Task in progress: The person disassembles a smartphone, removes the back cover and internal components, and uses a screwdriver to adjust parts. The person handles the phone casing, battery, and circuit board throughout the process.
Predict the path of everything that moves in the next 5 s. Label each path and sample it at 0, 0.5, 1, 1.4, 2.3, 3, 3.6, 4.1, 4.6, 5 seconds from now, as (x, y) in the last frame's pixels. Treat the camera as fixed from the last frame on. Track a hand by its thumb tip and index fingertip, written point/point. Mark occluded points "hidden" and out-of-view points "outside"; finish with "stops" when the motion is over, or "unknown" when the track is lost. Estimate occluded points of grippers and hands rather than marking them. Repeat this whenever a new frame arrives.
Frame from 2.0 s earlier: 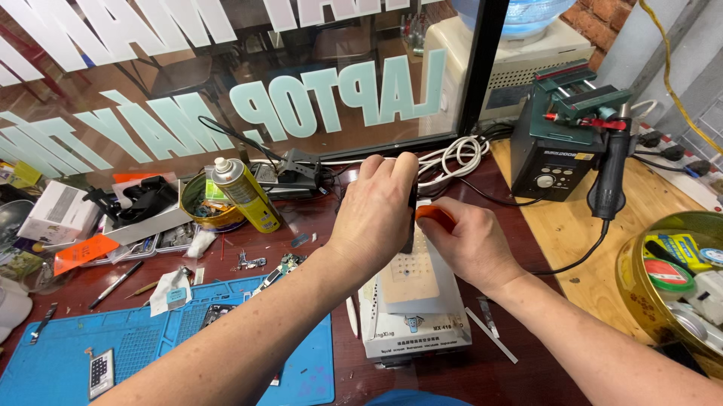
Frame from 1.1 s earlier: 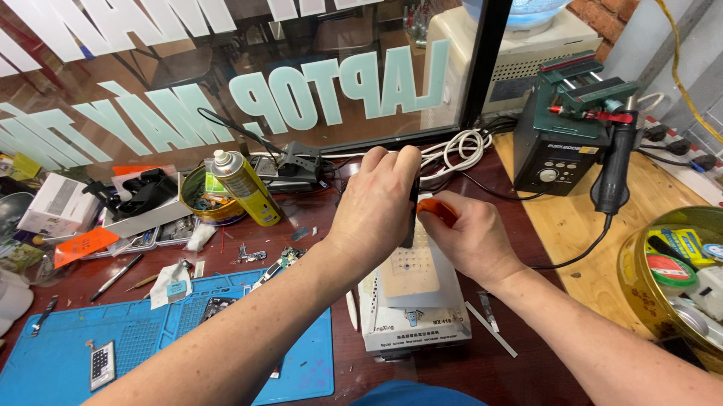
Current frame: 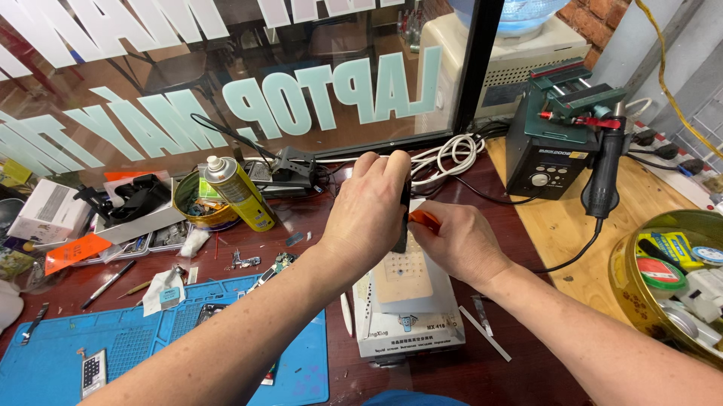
purple smartphone with black screen: (403, 219) (404, 218) (369, 209) (363, 215) (372, 230) (375, 228) (372, 223) (376, 217) (383, 217) (402, 229)
orange plastic pry card: (424, 219) (425, 221) (443, 196) (408, 174) (393, 175) (397, 170) (398, 167) (416, 164) (439, 203) (465, 259)
small translucent dropper bottle: hidden hidden (463, 256) (471, 249) (419, 201) (416, 204) (507, 208) (470, 247) (457, 262) (457, 262)
left hand: (394, 203)/(400, 175) (393, 203)/(399, 176) (377, 181)/(346, 163) (342, 162)/(318, 168) (340, 185)/(321, 195) (342, 183)/(322, 192) (338, 177)/(318, 184) (354, 169)/(326, 178) (390, 168)/(364, 159) (417, 206)/(400, 189)
right hand: (411, 226)/(417, 228) (410, 229)/(416, 228) (511, 146)/(500, 133) (469, 264)/(480, 232) (407, 209)/(409, 188) (402, 212)/(409, 196) (498, 205)/(494, 190) (471, 259)/(471, 231) (417, 193)/(417, 146) (414, 232)/(417, 219)

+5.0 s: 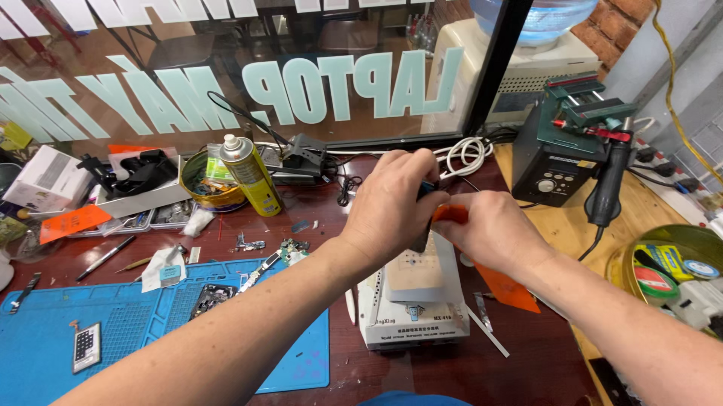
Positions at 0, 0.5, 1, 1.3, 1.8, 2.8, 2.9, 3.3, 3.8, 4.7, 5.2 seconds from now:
orange plastic pry card: (480, 254) (443, 221) (443, 225) (442, 228) (458, 224) (440, 231) (446, 232) (445, 236) (450, 242) (454, 213) (473, 220)
left hand: (439, 198)/(424, 180) (429, 199)/(432, 182) (430, 207)/(433, 185) (432, 204)/(431, 183) (430, 208)/(432, 185) (431, 216)/(434, 194) (436, 217)/(432, 197) (438, 208)/(432, 201) (435, 220)/(439, 199) (422, 216)/(434, 195) (424, 214)/(434, 188)
right hand: (431, 225)/(433, 213) (438, 230)/(440, 227) (435, 233)/(440, 230) (439, 234)/(441, 227) (441, 231)/(444, 224) (436, 237)/(447, 238) (436, 236)/(449, 238) (434, 238)/(446, 239) (440, 234)/(443, 229) (441, 218)/(447, 215) (466, 204)/(473, 202)

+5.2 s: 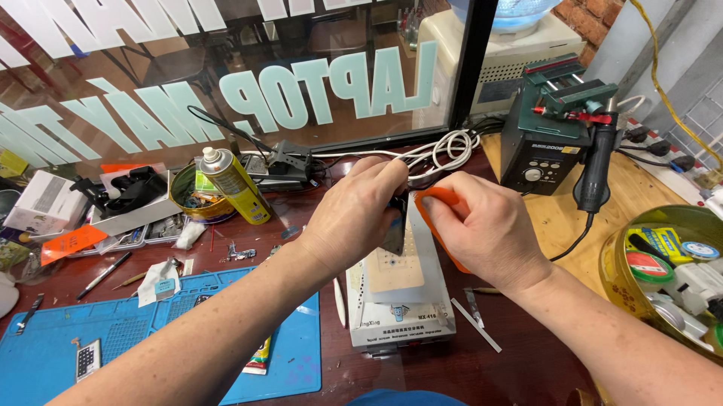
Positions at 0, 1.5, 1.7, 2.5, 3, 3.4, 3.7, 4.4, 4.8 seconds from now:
purple smartphone with black screen: (396, 223) (357, 205) (349, 208) (333, 207) (371, 176) (361, 191) stops
orange plastic pry card: (439, 217) (462, 255) stops
left hand: (392, 213)/(397, 186) (322, 201)/(345, 171) (324, 207)/(347, 171) (326, 220)/(324, 190) (375, 193)/(359, 151) (364, 149)/(393, 167) (357, 157)/(395, 167) (362, 184)/(393, 182) (356, 186)/(383, 176)
right hand: (430, 200)/(438, 198) (402, 162)/(407, 180) (358, 164)/(358, 192) (349, 185)/(344, 198) (377, 141)/(367, 160) (364, 179)/(376, 188) (368, 181)/(381, 189) (374, 183)/(383, 191) (377, 194)/(369, 188)

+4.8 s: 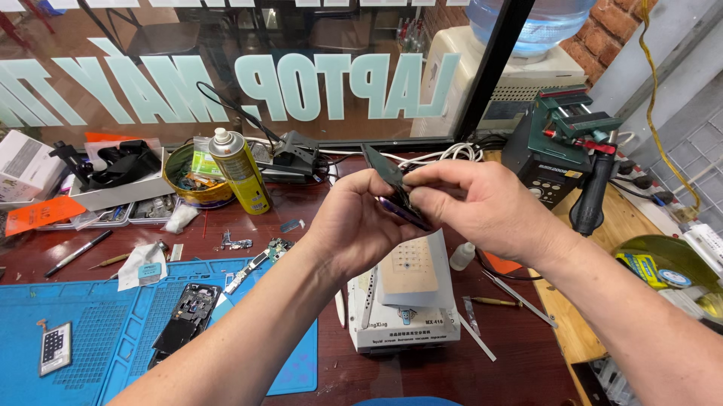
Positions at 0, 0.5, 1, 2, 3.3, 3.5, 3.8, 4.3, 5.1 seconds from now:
purple smartphone with black screen: (396, 194) (395, 193) (394, 198) (411, 210) (403, 208) (402, 206) (401, 206) (402, 209) (412, 204)
left hand: (388, 186)/(416, 178) (397, 187)/(418, 182) (397, 196)/(419, 188) (397, 191)/(414, 187) (389, 190)/(417, 185) (389, 189)/(417, 183) (390, 186)/(407, 184) (392, 187)/(406, 193) (397, 182)/(418, 191)
right hand: (413, 196)/(402, 189) (410, 202)/(420, 202) (412, 206)/(426, 209) (424, 209)/(418, 208) (416, 217)/(405, 202) (416, 209)/(410, 209) (413, 209)/(410, 208) (415, 211)/(426, 215) (428, 218)/(417, 210)

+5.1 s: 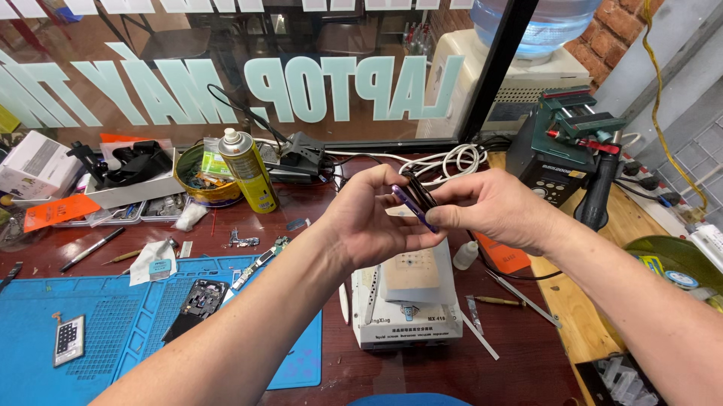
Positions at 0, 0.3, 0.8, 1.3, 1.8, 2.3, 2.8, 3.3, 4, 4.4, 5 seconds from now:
left hand: (401, 180)/(422, 189) (404, 177)/(417, 191) (405, 177)/(419, 188) (402, 179)/(422, 188) (403, 179)/(422, 187) (404, 177)/(422, 185) (411, 176)/(425, 183) (414, 171)/(429, 180) (412, 172)/(433, 182) (412, 175)/(422, 186) (413, 205)/(427, 182)
right hand: (431, 215)/(421, 208) (430, 207)/(445, 223) (433, 205)/(450, 218) (433, 204)/(448, 218) (433, 203)/(450, 215) (431, 202)/(451, 215) (431, 213)/(420, 201) (436, 198)/(452, 207) (438, 194)/(450, 200) (441, 191)/(457, 197) (428, 230)/(413, 156)

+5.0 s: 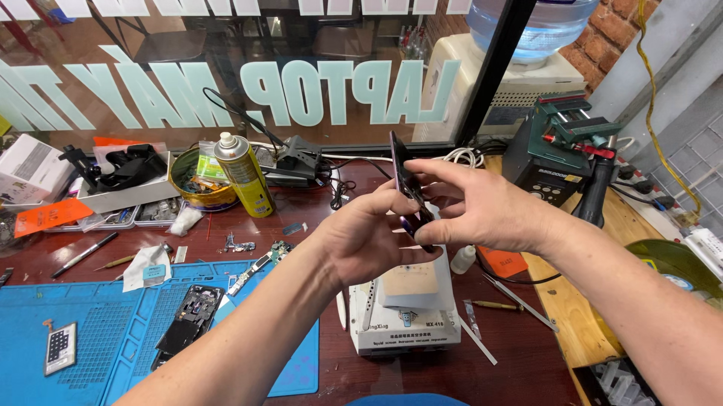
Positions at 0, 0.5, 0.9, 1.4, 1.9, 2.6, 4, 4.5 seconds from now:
purple smartphone with black screen: (409, 194) (410, 200) (404, 199) (389, 190) (389, 198) (405, 198) (399, 204) (392, 198)
left hand: (409, 209)/(423, 186) (401, 199)/(420, 195) (395, 202)/(419, 197) (376, 193)/(413, 187) (396, 226)/(393, 188) (407, 228)/(413, 196) (400, 228)/(405, 193) (403, 185)/(397, 184)
right hand: (424, 234)/(408, 160) (423, 198)/(428, 198) (427, 200)/(430, 196) (417, 207)/(409, 190) (404, 196)/(417, 173) (407, 209)/(410, 191) (406, 215)/(394, 190) (401, 204)/(395, 182)

